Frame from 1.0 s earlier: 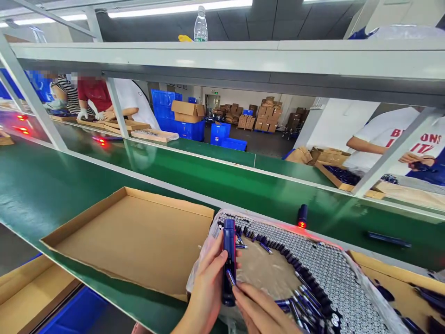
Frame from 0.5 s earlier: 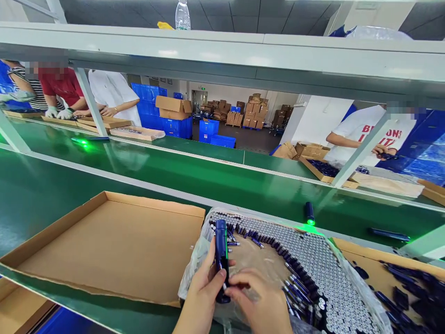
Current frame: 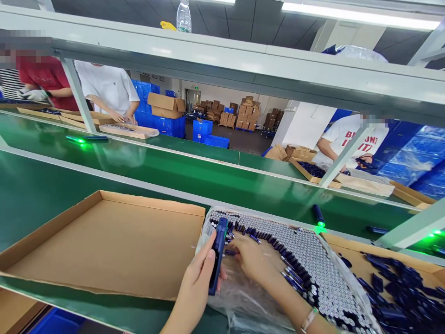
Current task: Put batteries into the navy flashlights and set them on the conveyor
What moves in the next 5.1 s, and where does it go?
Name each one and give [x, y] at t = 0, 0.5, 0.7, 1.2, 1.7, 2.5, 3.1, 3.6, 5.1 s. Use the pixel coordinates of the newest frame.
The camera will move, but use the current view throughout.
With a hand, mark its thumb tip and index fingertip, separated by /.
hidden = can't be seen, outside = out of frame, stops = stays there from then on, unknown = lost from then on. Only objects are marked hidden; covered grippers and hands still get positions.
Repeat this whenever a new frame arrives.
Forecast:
navy flashlight: [218, 255] [222, 263] [224, 269] [230, 266] [235, 267] [189, 246] [186, 252] [176, 259] [188, 250]
small dark blue battery: hidden hidden hidden [276, 288] [228, 286] hidden hidden hidden hidden
small dark blue battery: hidden hidden hidden hidden hidden [272, 286] [253, 263] [162, 266] hidden
left hand: [215, 248]/[214, 234] [212, 244]/[224, 244] [222, 256]/[226, 246] [231, 259]/[234, 245] [229, 246]/[241, 247] [191, 242]/[189, 231] [185, 238]/[192, 235] [174, 237]/[191, 247] [193, 249]/[188, 231]

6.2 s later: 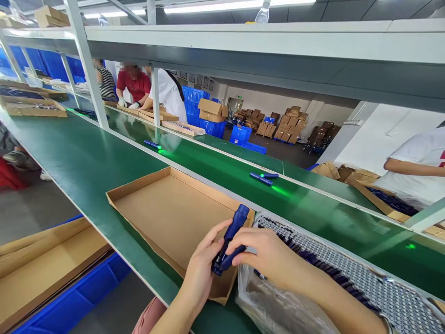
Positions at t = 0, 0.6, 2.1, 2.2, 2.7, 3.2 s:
navy flashlight: [230, 238] [226, 239] [241, 235] [243, 238] [243, 240] [244, 234]
navy battery cover: [232, 257] [220, 257] hidden hidden hidden hidden
left hand: [224, 236]/[231, 222] [220, 236]/[227, 222] [239, 253]/[240, 235] [242, 256]/[242, 234] [244, 256]/[245, 230] [246, 251]/[241, 230]
right hand: [234, 258]/[228, 259] [221, 257]/[216, 247] [242, 238]/[236, 221] [242, 242]/[236, 224] [243, 243]/[236, 231] [249, 236]/[241, 225]

